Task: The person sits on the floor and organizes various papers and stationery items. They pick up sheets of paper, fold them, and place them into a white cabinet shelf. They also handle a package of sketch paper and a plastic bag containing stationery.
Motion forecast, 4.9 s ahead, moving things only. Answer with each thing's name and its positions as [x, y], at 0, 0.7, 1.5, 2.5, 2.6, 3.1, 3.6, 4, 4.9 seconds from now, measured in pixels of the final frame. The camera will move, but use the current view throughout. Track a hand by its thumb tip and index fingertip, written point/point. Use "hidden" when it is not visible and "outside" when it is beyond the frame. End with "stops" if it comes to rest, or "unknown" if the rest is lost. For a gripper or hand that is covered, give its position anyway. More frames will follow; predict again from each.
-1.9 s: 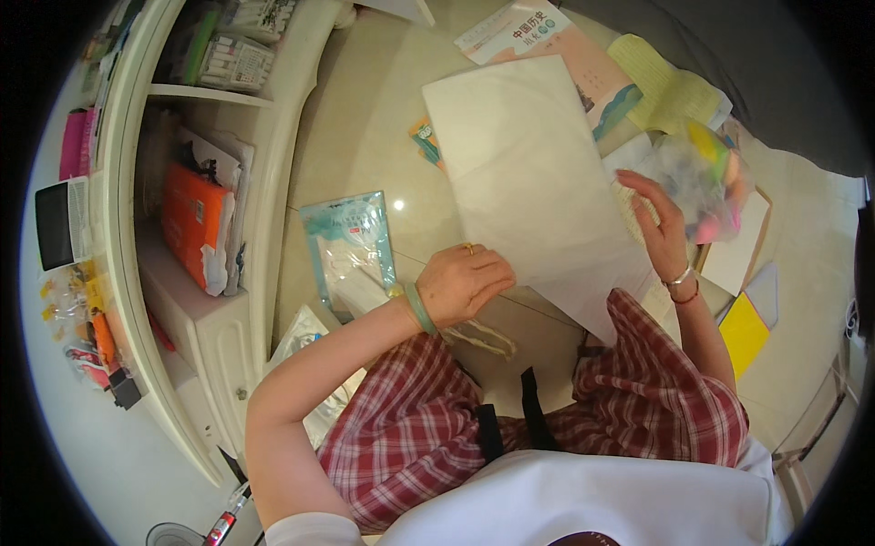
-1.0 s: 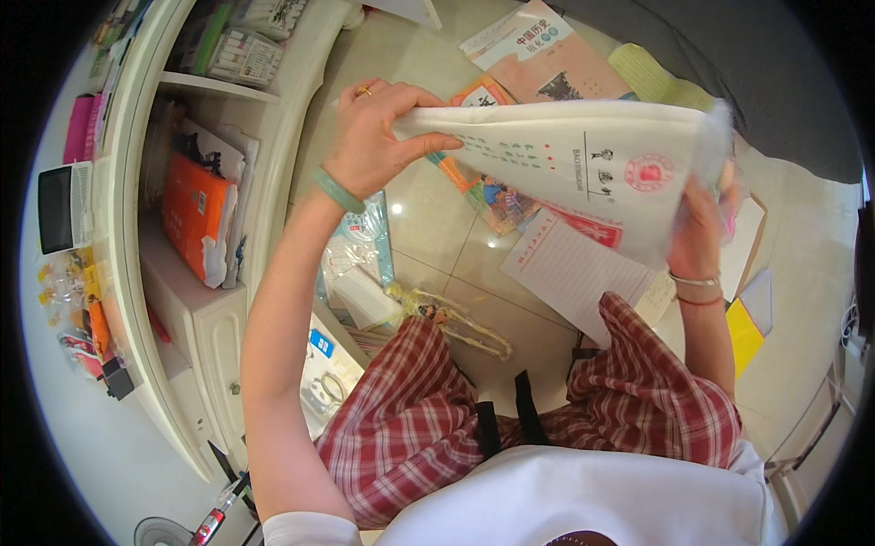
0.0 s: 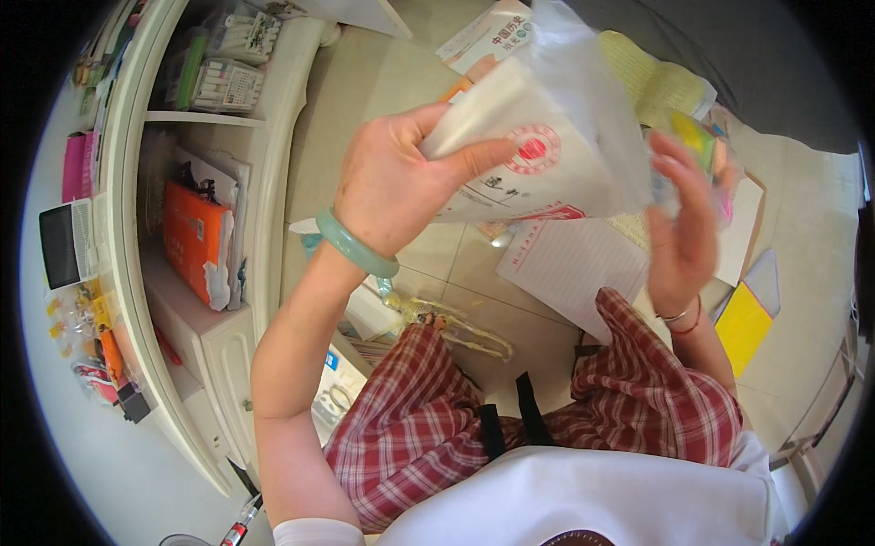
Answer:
white sketch paper package with red label: [520, 157] [475, 180] [469, 182] [447, 171] [447, 171] [447, 171] [447, 171] [447, 171] [463, 174]
red-lined letter paper: [571, 270] [571, 270] [635, 258] [606, 195] [577, 207] [555, 241] [528, 221] [528, 218] [530, 288]
left hand: [514, 171]/[501, 148] [528, 212]/[540, 187] [522, 252]/[515, 241] [469, 163]/[498, 169] [445, 148]/[500, 158] [485, 201]/[489, 192] [459, 193]/[471, 184] [461, 195]/[472, 186] [435, 210]/[443, 218]
right hand: [635, 201]/[658, 148] [532, 202]/[519, 200] [667, 245]/[685, 243] [697, 210]/[695, 217] [675, 208]/[672, 213] [628, 222]/[611, 212] [630, 242]/[606, 222] [599, 243]/[594, 219] [591, 217]/[598, 200]

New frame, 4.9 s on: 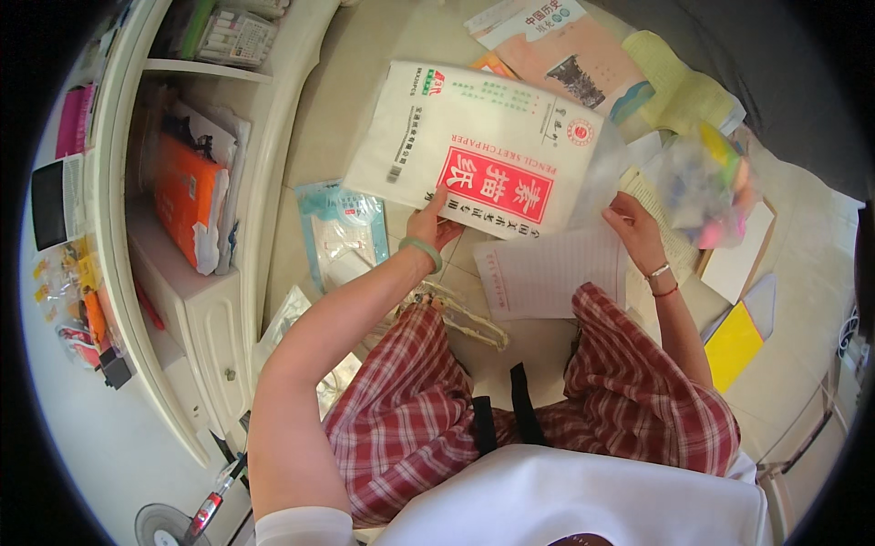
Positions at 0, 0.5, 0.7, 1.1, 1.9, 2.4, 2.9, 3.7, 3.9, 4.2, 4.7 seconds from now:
white sketch paper package with red label: [485, 153] [452, 131] [433, 127] [383, 131] [312, 17] [317, 1] [311, 5] [318, 9] [323, 5] [312, 7] [323, 8]
left hand: [444, 187]/[451, 196] [426, 145]/[431, 142] [406, 153]/[417, 143] [337, 165]/[364, 151] [244, 55]/[226, 48] [243, 49]/[224, 47] [239, 34]/[192, 31] [228, 43]/[207, 43] [223, 28]/[187, 31] [211, 45]/[174, 47] [261, 21]/[259, 11]
right hand: [605, 215]/[613, 198] [564, 177]/[573, 151] [566, 178]/[551, 179] [514, 179]/[495, 159] [417, 43]/[421, 19] [424, 11]/outside [409, 21]/[402, 12] [402, 28]/[403, 10] [396, 24]/[396, 9] [393, 16]/[392, 1] [416, 1]/[402, 3]

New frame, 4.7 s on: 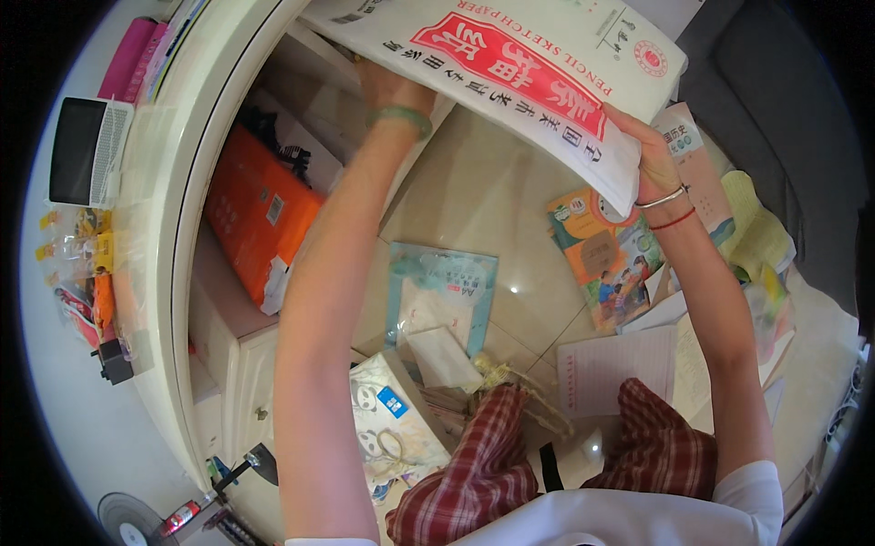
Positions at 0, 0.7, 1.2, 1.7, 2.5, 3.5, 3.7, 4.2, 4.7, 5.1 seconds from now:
white sketch paper package with red label: [517, 66] [507, 52] [470, 19] [492, 41] [508, 19] [567, 213] [497, 239] [329, 278] [258, 244] [249, 238]
left hand: [419, 41]/[411, 26] [398, 12]/[392, 1] [395, 16]/[389, 4] [383, 19]/[377, 8] [353, 43]/[347, 32] [380, 195]/[379, 178] [396, 325]/[416, 296] [357, 344]/[337, 316] [236, 288]/[247, 265] [273, 299]/[273, 295]
right hand: [614, 107]/[587, 96] [586, 95]/[563, 77] outside [543, 105]/[538, 88] [520, 48]/[498, 26] [706, 296]/[683, 281] [616, 301]/[592, 275] [463, 281]/[447, 249] [368, 185]/[361, 155] [292, 192]/[304, 162]

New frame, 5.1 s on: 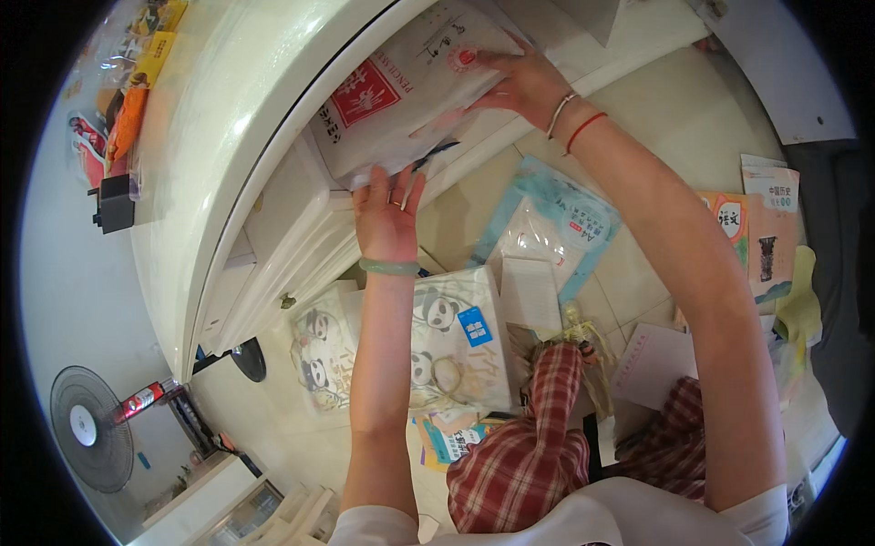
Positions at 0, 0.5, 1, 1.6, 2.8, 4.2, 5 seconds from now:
white sketch paper package with red label: [396, 82] [386, 88] [377, 84] [390, 83] [405, 65] stops
red-lined letter paper: [656, 363] [656, 363] [656, 363] [656, 363] [656, 363] [670, 368] [784, 274]
left hand: [373, 173]/[374, 169] [369, 178]/[364, 168] [356, 159]/[350, 149] [369, 159]/[364, 149] [415, 163]/[399, 142] [640, 341]/[642, 318] [676, 173]/[662, 169]
right hand: [475, 57]/[481, 36] [501, 41]/[488, 36] [494, 44]/[489, 40] [497, 54]/[495, 44] [602, 129]/[591, 101] [688, 387]/[694, 381] [770, 304]/[753, 281]

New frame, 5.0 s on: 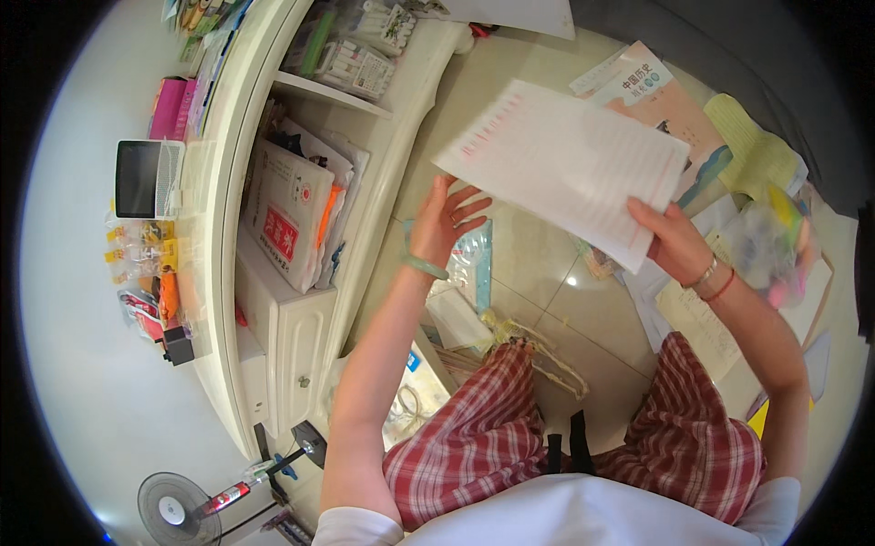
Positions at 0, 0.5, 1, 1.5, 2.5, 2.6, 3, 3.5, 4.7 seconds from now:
red-lined letter paper: [567, 164] [362, 44] hidden hidden hidden hidden hidden hidden hidden
teal plastic pack of A4 calligraphy paper: [462, 266] [462, 266] [462, 266] [462, 266] [477, 250] [509, 245] [555, 252] [584, 239] [603, 209]
left hand: [438, 175]/[462, 172] [396, 136]/[424, 117] [390, 165]/[413, 147] [422, 165]/[442, 151] [441, 250]/[436, 250] [467, 247]/[462, 244] [469, 198]/[463, 184] [505, 240]/[512, 232] [540, 304]/[555, 295]
right hand: [633, 197]/[613, 190] [413, 41]/[412, 56] [319, 31]/[328, 41] [316, 42]/[324, 43] [577, 266]/[579, 255] [579, 244]/[578, 219] [606, 251]/[595, 243] [665, 249]/[649, 239] [661, 229]/[652, 198]

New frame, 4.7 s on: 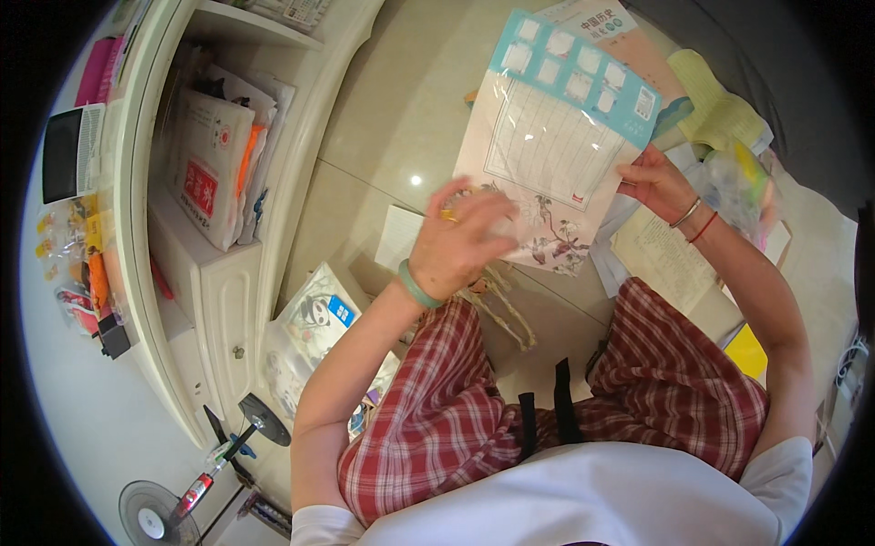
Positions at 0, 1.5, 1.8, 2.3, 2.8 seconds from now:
teal plastic pack of A4 calligraphy paper: [554, 143] [549, 127] [552, 131] [541, 184] [572, 213]
left hand: [489, 239]/[507, 228] [426, 164]/[431, 158] [432, 163]/[438, 161] [525, 273]/[555, 255] [543, 313]/[566, 300]
right hand: [621, 164]/[610, 133] [621, 167]/[604, 135] [622, 166]/[605, 138] [621, 179]/[594, 172] [609, 234]/[585, 230]

